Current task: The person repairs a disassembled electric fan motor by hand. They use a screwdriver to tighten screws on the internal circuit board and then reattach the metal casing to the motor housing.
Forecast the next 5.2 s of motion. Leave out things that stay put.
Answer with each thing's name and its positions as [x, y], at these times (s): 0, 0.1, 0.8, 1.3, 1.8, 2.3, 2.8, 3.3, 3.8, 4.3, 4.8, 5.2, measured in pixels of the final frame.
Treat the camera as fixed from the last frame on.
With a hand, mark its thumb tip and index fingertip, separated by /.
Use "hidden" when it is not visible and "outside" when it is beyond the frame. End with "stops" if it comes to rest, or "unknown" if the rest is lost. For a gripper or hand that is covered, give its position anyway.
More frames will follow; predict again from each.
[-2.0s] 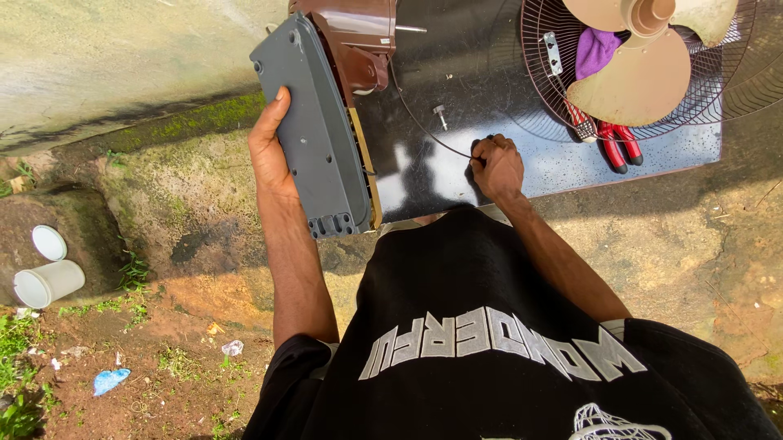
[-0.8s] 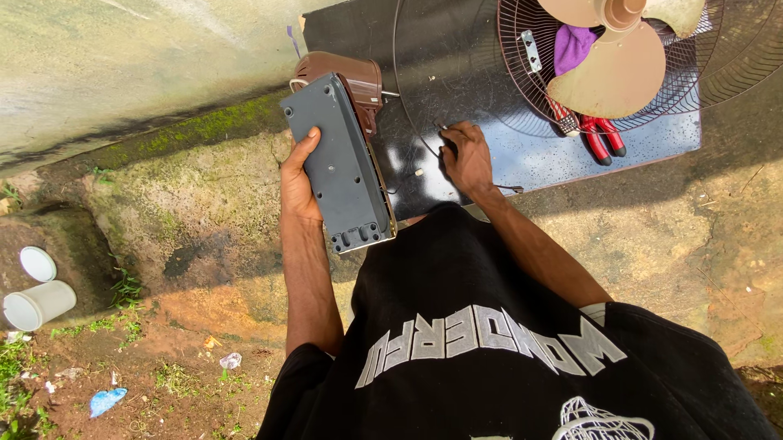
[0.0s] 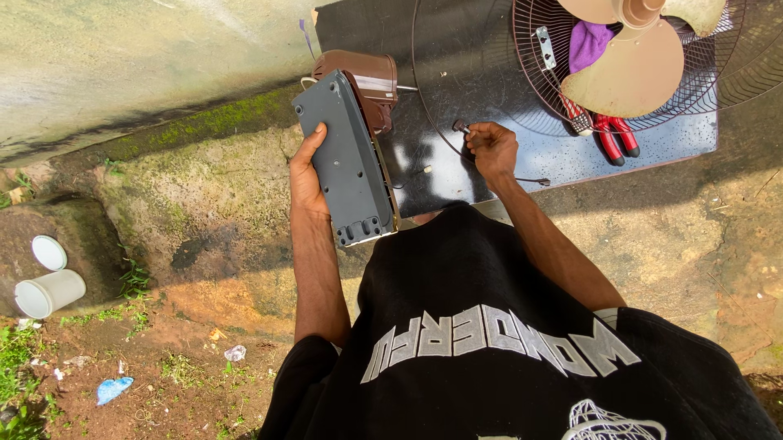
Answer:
brown fan motor with neck and control base: [373, 93] [372, 94] [372, 112] [366, 120] [368, 118] [373, 122] [375, 131] [376, 131] [379, 125] [385, 118] stops
dark gray plastic back cover: [345, 159] [344, 162] [354, 198] [348, 204] [354, 200] [360, 202] [374, 210] [383, 210] [390, 210] [390, 208] [390, 204] [395, 204]
metal bolt with brown knob: [464, 127] [463, 126] [460, 123] [443, 134] [446, 177] hidden hidden hidden hidden hidden hidden hidden
left hand: [320, 130]/[337, 122] [321, 135]/[335, 127] [339, 176]/[340, 149] [321, 183]/[335, 169] [322, 177]/[338, 167] [331, 183]/[345, 176] [345, 192]/[358, 180] [337, 182]/[347, 169] [382, 178]/[358, 171] [377, 175]/[361, 165] [375, 168]/[363, 164] [379, 164]/[363, 161]
right hand: [471, 133]/[468, 130] [471, 133]/[469, 128] [468, 134]/[467, 117] [445, 135]/[439, 124] [437, 189]/[439, 178] [413, 162]/[405, 167] [391, 139]/[395, 156] [389, 141]/[394, 151] [389, 138]/[392, 143] [397, 131]/[398, 138] stops

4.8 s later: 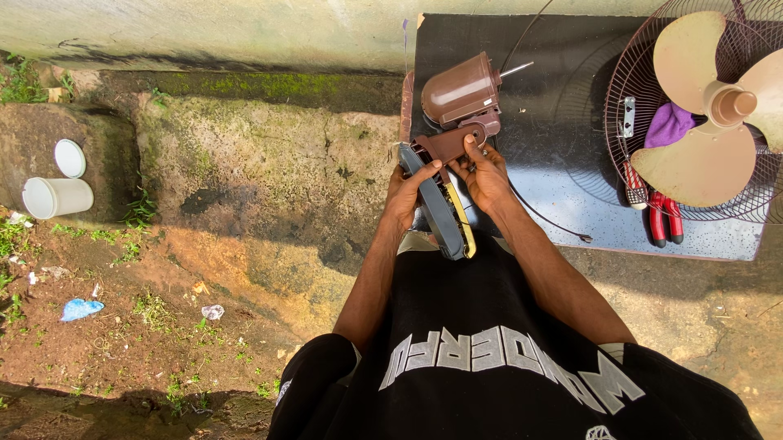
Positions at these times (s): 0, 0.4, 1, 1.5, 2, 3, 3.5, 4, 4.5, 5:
brown fan motor with neck and control base: [462, 125] [463, 122] [461, 128] [462, 131] [474, 118] [567, 126] [588, 127] [560, 127] [460, 144] [448, 142]
dark gray plastic back cover: [434, 205] [440, 205] [452, 205] [458, 197] [459, 201] [450, 187] [457, 198] [474, 192] [443, 211] [443, 211]
left hand: [437, 167]/[418, 160] [442, 164]/[419, 157] [426, 161]/[418, 155] [427, 157]/[421, 163] [434, 167]/[417, 151] [449, 128]/[417, 129] [463, 138]/[431, 133] [469, 121]/[413, 118] [386, 167]/[376, 146] [411, 153]/[409, 146]
right hand: [468, 140]/[463, 146] [467, 139]/[466, 148] [466, 145]/[465, 148] [470, 146]/[466, 144] [479, 137]/[475, 134] [577, 143]/[573, 128] [600, 139]/[594, 136] [572, 142]/[564, 132] [478, 157]/[471, 145] [462, 154]/[458, 151]

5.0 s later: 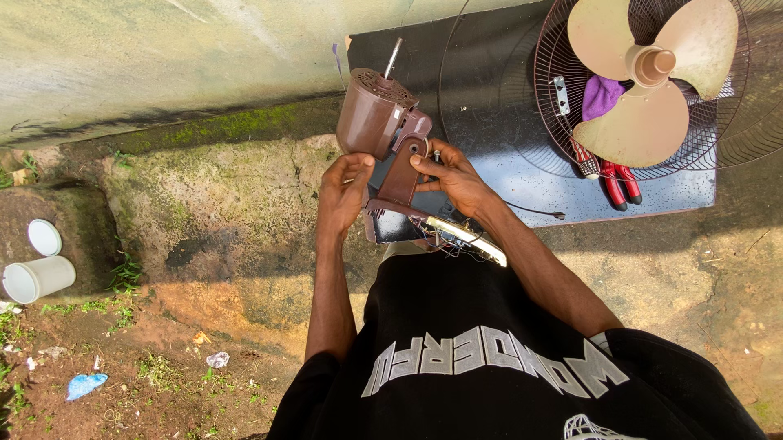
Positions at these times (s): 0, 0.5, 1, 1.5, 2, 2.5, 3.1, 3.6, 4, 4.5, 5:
brown fan motor with neck and control base: [400, 149] [400, 155] [394, 155] [393, 152] [390, 152] [387, 153] [406, 136] [419, 123] [429, 121] [430, 120] [429, 106]
metal bolt with brown knob: hidden hidden [443, 141] [436, 132] [405, 154] [416, 143] [469, 131] [474, 143] [468, 141] [468, 142] [458, 130]
left hand: [369, 167]/[367, 160] [412, 178]/[416, 166] [414, 182]/[411, 163] [415, 183]/[410, 162] [415, 180]/[410, 165] [414, 180]/[409, 164] [427, 162]/[422, 148] [442, 139]/[437, 130] [447, 137]/[442, 135] [441, 139]/[423, 134] [449, 133]/[447, 137]
right hand: [415, 159]/[413, 156] [416, 166]/[413, 160] [442, 145]/[434, 148] [435, 139]/[429, 120] [415, 153]/[415, 146] [428, 140]/[431, 138] [484, 122]/[485, 123] [488, 137]/[491, 133] [480, 136]/[483, 129] [479, 136]/[482, 131] [463, 133]/[475, 125]

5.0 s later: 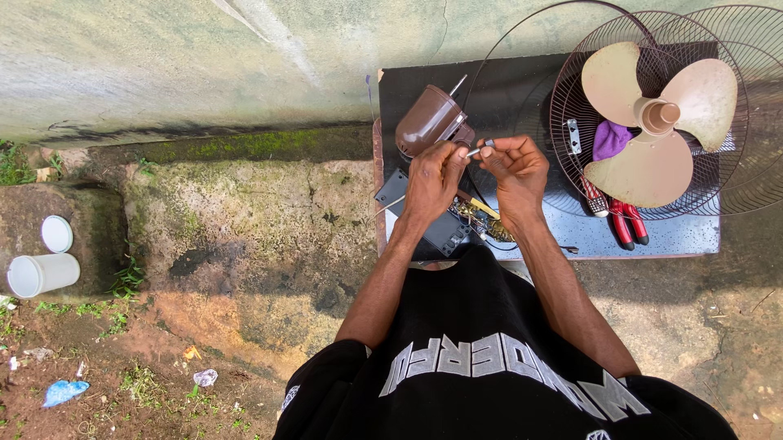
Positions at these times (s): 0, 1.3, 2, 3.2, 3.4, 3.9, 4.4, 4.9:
metal bolt with brown knob: [477, 149] [471, 156] [473, 154] [499, 132] [496, 131] [496, 119] [506, 128] [476, 140]
small metal nut: [466, 155] hidden [459, 158] [483, 138] hidden hidden hidden hidden
left hand: [468, 151]/[465, 156] [447, 141]/[456, 144] [459, 148]/[468, 151] [482, 132]/[491, 149] [473, 126]/[489, 156] [480, 120]/[488, 130] [462, 142]/[472, 147] [441, 154]/[444, 152]
right hand: [482, 152]/[493, 145] [480, 156]/[490, 150] [484, 155]/[494, 151] [503, 136]/[516, 128] [505, 131]/[517, 125] [504, 122]/[519, 117] [514, 130]/[528, 127] [480, 139]/[485, 137]

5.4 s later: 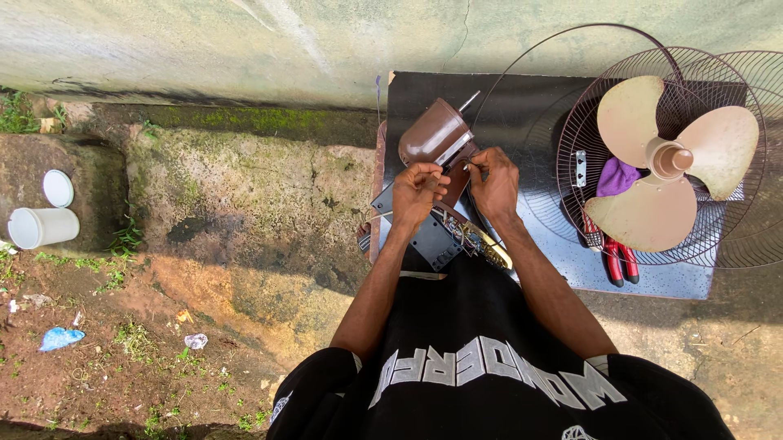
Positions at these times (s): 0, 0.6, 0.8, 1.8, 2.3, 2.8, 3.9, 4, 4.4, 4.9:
metal bolt with brown knob: [469, 166] [469, 168] [469, 167] [469, 166] [469, 165] hidden [483, 167] [485, 169] [490, 170] [496, 174]
left hand: [438, 173]/[440, 169] [441, 177]/[443, 170] [441, 177]/[443, 170] [440, 177]/[442, 171] [439, 179]/[440, 172] [439, 179]/[441, 171] [436, 178]/[437, 167] [439, 179]/[443, 168] [458, 162]/[462, 156] [465, 156]/[467, 156]
right hand: [471, 165]/[475, 163] [470, 169]/[473, 168] [472, 168]/[475, 167] [470, 172]/[474, 168] [470, 167]/[472, 163] [461, 169]/[468, 163] [497, 170]/[497, 166] [495, 170]/[495, 167] [503, 170]/[502, 167] [509, 175]/[510, 171]

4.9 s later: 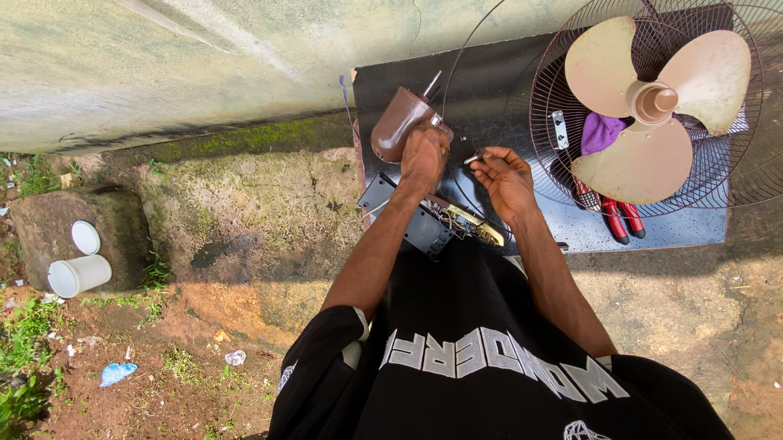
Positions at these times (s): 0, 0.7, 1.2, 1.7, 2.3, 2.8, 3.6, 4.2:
brown fan motor with neck and control base: [416, 132] [416, 132] [427, 137] [429, 141] [422, 133] [424, 126] [432, 135] [425, 139]
metal bolt with brown knob: [473, 156] [472, 156] [471, 157] [462, 159] [455, 151] [453, 138] [447, 127] [440, 128]
left hand: [440, 143]/[442, 143] [443, 142]/[444, 143] [441, 145]/[437, 139] [420, 167]/[409, 157] [443, 162]/[421, 138] [441, 148]/[421, 140] [424, 126]/[426, 137] [414, 121]/[423, 133]
right hand: [486, 155]/[486, 150] [484, 155]/[483, 152] [485, 154]/[483, 150] [470, 159]/[472, 154] [464, 150]/[460, 147] [462, 136]/[457, 134] [462, 122]/[464, 124] [448, 126]/[450, 130]

